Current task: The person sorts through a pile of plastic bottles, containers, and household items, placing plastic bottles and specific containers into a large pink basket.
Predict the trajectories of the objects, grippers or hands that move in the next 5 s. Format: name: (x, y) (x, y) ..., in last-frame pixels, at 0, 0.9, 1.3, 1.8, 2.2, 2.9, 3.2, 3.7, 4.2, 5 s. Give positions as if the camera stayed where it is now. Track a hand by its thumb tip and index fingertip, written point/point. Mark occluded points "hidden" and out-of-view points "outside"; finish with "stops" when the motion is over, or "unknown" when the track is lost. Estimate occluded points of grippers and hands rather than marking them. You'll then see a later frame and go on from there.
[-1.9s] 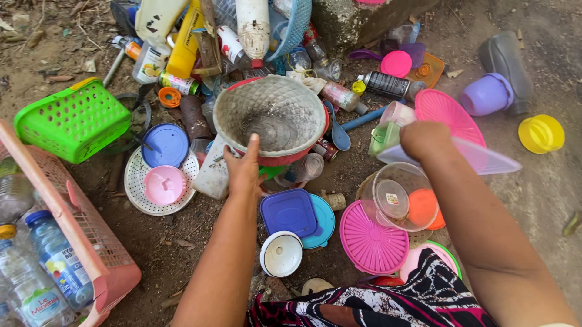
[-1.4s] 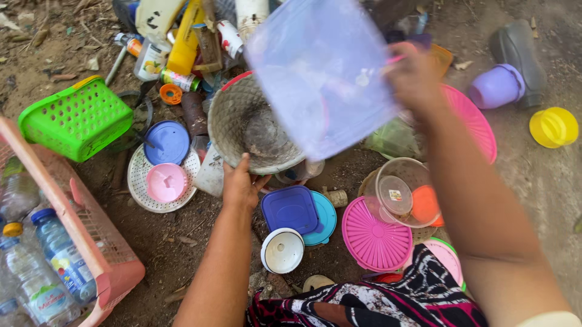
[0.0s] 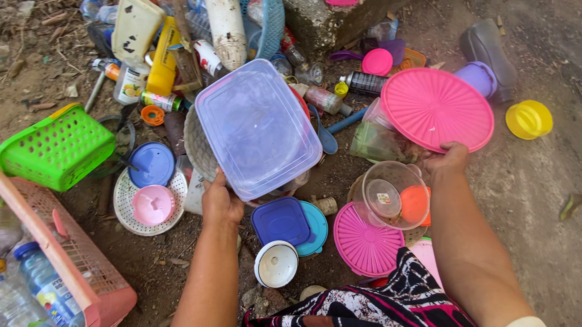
translucent lavender rectangular lid: (258, 128) (231, 118) (227, 102) (208, 87) stops
nested grey and red baskets: (209, 145) (148, 152) (162, 144) (219, 116) stops
large pink ribbed round lid: (436, 110) (249, 199) (242, 170) (253, 156) (250, 149) (250, 147) (243, 148) (246, 142) (244, 143) (237, 154)
clear round container: (393, 195) (393, 195) (393, 195) (393, 195) (393, 195) (393, 195) (386, 198) (336, 99) (306, 75) (306, 75)
translucent green rectangular container: (380, 144) (380, 144) (380, 144) (380, 144) (374, 138) (323, 131) stops
small magenta ribbed round lid: (368, 239) (368, 239) (368, 239) (368, 239) (368, 239) (368, 239) (368, 239) (368, 239) (368, 239) (313, 180)
small orange round lid: (416, 205) (416, 205) (416, 205) (416, 205) (416, 205) (416, 205) (416, 205) (416, 205) (416, 205) (343, 219)
left hand: (219, 170)/(216, 162) (169, 175)/(171, 166) (165, 182)/(181, 175) (205, 182)/(203, 184) (225, 185)/(208, 184) (220, 186)/(205, 181) (222, 188)/(219, 184) (231, 183)/(226, 178) (238, 184)/(232, 179) (280, 205)/(269, 180)
right hand: (445, 141)/(445, 136) (285, 146)/(276, 144) (288, 153)/(280, 143) (310, 153)/(308, 155) (382, 154)/(409, 125) (374, 149)/(383, 139) (407, 178)/(400, 166) (369, 112)/(370, 105) (366, 206)/(344, 185) (342, 173)/(328, 159)

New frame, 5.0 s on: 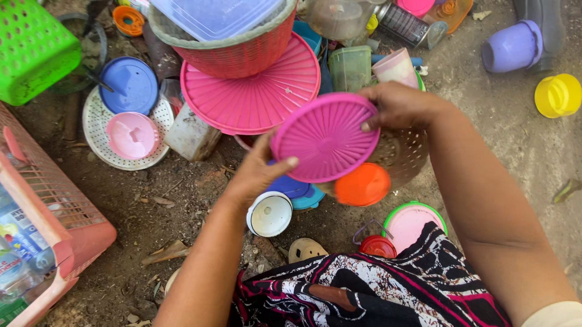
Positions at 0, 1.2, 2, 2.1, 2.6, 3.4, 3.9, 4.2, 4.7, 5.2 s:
translucent lavender rectangular lid: (216, 9) (216, 9) (216, 9) (216, 9) (216, 9) outside outside stops
small magenta ribbed round lid: (326, 138) (133, 141) (133, 141) (133, 141) (137, 132) (127, 139) stops
brown perforated plate: (393, 154) (175, 126) stops
small white and red bowl-shaped lid: (269, 213) (269, 213) (138, 128) (123, 121) (81, 81) stops
dark blue and turquoise lids: (296, 188) (296, 188) (194, 110) (175, 100) (176, 77) (151, 56) stops
pale pink lid with green rim: (414, 227) (414, 227) (414, 227) (414, 227) (414, 227) (414, 227) (414, 227) (414, 227) (433, 203) (469, 130)
small red round lid: (376, 248) (376, 248) (376, 248) (376, 248) (376, 248) (376, 248) (376, 248) (376, 248) (410, 217) (454, 145)
left hand: (293, 160)/(279, 132) (243, 188)/(216, 174) (108, 144)/(107, 115) (106, 132)/(101, 107) (151, 119)/(142, 95) (132, 79)/(114, 49) (117, 48)/(106, 16) (133, 62)/(123, 37) (154, 59)/(147, 39) (152, 60)/(144, 35)
right hand: (364, 133)/(350, 116) (300, 178)/(308, 150) (211, 106)/(215, 95) (189, 96)/(192, 85) (180, 58)/(197, 44) (225, 20)/outside (424, 214)/(441, 211) (422, 230)/(437, 253) (420, 215)/(444, 242) (467, 140)/(521, 145)

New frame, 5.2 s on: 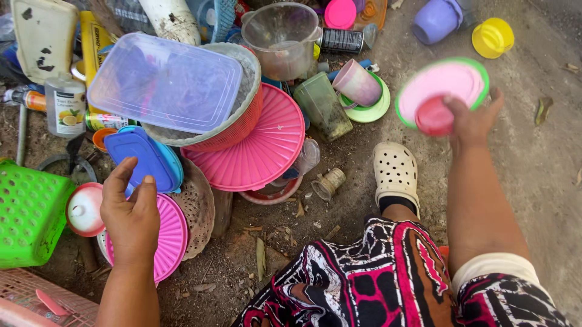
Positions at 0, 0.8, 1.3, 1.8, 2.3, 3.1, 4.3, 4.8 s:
translucent lavender rectangular lid: (165, 82) (165, 82) (165, 82) (183, 68) (184, 49) (197, 128) stops
pale pink lid with green rim: (442, 92) (326, 21) stops
small red round lid: (436, 115) (325, 63) stops
orange scoop with handle: (443, 254) (455, 247) (427, 6) (272, 38) stops
blue plastic colander: (211, 18) (211, 18) (211, 18) outside outside outside (130, 86) (151, 127)
dirty white bottle with red cap: (171, 20) (171, 20) (171, 20) (171, 20) (171, 20) (110, 42) (117, 176) (104, 195)
clear bottle with yellow cap and green label: hidden hidden hidden hidden hidden hidden (70, 116) (56, 181)
left hand: (148, 178)/(132, 160) (148, 172)/(131, 158) (138, 143)/(116, 125) (210, 97)/(187, 87) (225, 64)/(191, 46) (127, 83)/(123, 75) (111, 185)/(98, 192) (129, 166)/(100, 206)
right hand: (444, 100)/(493, 83) (459, 231)/(487, 233) (439, 10)/outside outside outside outside (181, 20)/(168, 25) (197, 79)/(174, 58)

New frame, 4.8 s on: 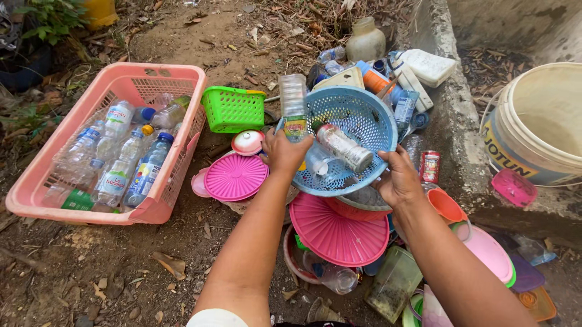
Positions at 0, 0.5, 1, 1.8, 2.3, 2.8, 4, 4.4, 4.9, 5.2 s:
translucent lavender rectangular lid: (361, 159) (361, 159) (361, 159) (361, 159) (361, 159) (361, 159) (361, 159) (361, 159) (361, 159) (388, 114)
nested grey and red baskets: (359, 200) (359, 200) (359, 200) (359, 200) (359, 200) (359, 200) (359, 200) (359, 200) (369, 163) (364, 155)
blue plastic colander: (341, 141) (344, 127) (322, 119) (349, 146) (352, 146) (357, 136) (309, 103) (272, 83) stops
clear bottle with yellow cap and green label: (294, 109) (253, 97) (150, 93) stops
bottle with white and red label and green cap: (343, 147) (343, 147) (343, 147) (342, 153) (341, 130) (293, 107) (109, 132) stops
clear plastic cup with printed label: (322, 163) (322, 163) (322, 163) (322, 163) (314, 137) (291, 142) (257, 161) stops
left hand: (310, 138)/(281, 132) (267, 120)/(255, 124) (155, 115)/(146, 116) (297, 152)/(292, 123) (301, 139)/(287, 109) (256, 119)/(260, 113) (288, 134)/(287, 132) (317, 141)/(302, 126) (347, 191)/(340, 175) (346, 184)/(339, 170)
right hand: (381, 156)/(386, 141) (363, 158)/(368, 157) (340, 158)/(356, 143) (335, 164)/(350, 146) (337, 158)/(365, 121) (307, 146)/(312, 108) (302, 160)/(290, 137) (353, 181)/(367, 157) (363, 179)/(366, 168) (371, 166)/(376, 149)

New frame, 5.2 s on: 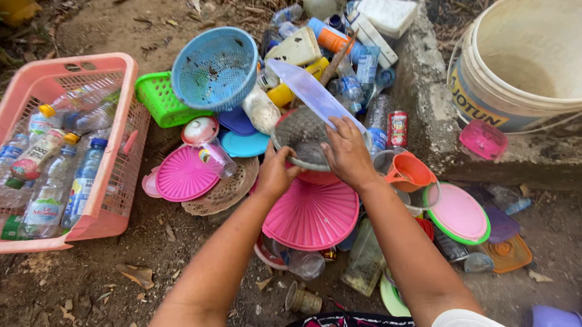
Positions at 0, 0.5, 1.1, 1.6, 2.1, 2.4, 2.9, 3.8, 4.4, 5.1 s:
translucent lavender rectangular lid: (316, 95) (276, 90) (284, 60) (305, 81) (318, 123) (314, 120) (322, 114) (316, 173) (308, 164) (305, 175)
nested grey and red baskets: (311, 141) (295, 110) (295, 85) (304, 103) stops
large clear bottle with blue label: (378, 120) (378, 120) (374, 119) (371, 119) (373, 120) (371, 122) (364, 125) (347, 71) (163, 95) (86, 101)
left hand: (303, 172)/(293, 158) (281, 139)/(267, 129) (287, 117)/(273, 98) (292, 140)/(265, 107) (300, 156)/(273, 121) (297, 156)/(270, 123) (291, 149)/(262, 124) (280, 154)/(259, 135) (167, 140)/(135, 137) (269, 168)/(257, 154)
right hand: (324, 150)/(327, 130) (378, 128)/(379, 127) (366, 143)/(374, 137) (364, 138)/(381, 126) (353, 148)/(387, 124) (349, 146)/(388, 128) (367, 116)/(359, 124) (347, 124)/(368, 88) (249, 174)/(248, 157) (333, 148)/(331, 142)

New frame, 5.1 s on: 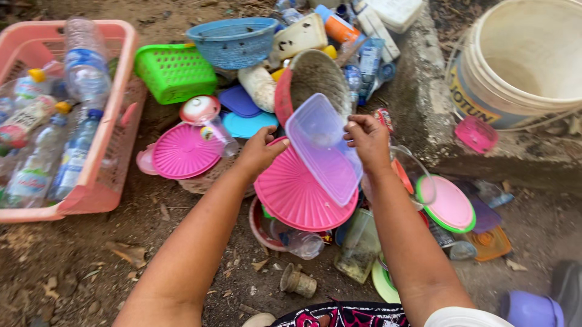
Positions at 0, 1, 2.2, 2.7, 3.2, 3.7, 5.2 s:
translucent lavender rectangular lid: (324, 148) (330, 133) (320, 158) stops
clear round container: (402, 179) (394, 168) (291, 122) (303, 109) (309, 110) (309, 110) (300, 119)
orange scoop with handle: (400, 177) (396, 165) (296, 123) (306, 111) (311, 112) (312, 111) (300, 121)
small clear bottle with red label: (383, 121) (383, 121) (383, 121) (391, 128) (386, 126) (384, 127) (237, 67)
left hand: (286, 142)/(272, 128) (292, 126)/(289, 127) (255, 120)/(254, 99) (269, 117)/(256, 97) (285, 131)/(274, 114) (288, 133)/(279, 116) (262, 98)/(240, 91)
right hand: (350, 126)/(347, 120) (424, 172)/(423, 167) (385, 154)/(392, 145) (386, 151)/(392, 143) (366, 158)/(373, 149) (367, 153)/(375, 150) (270, 137)/(261, 125)

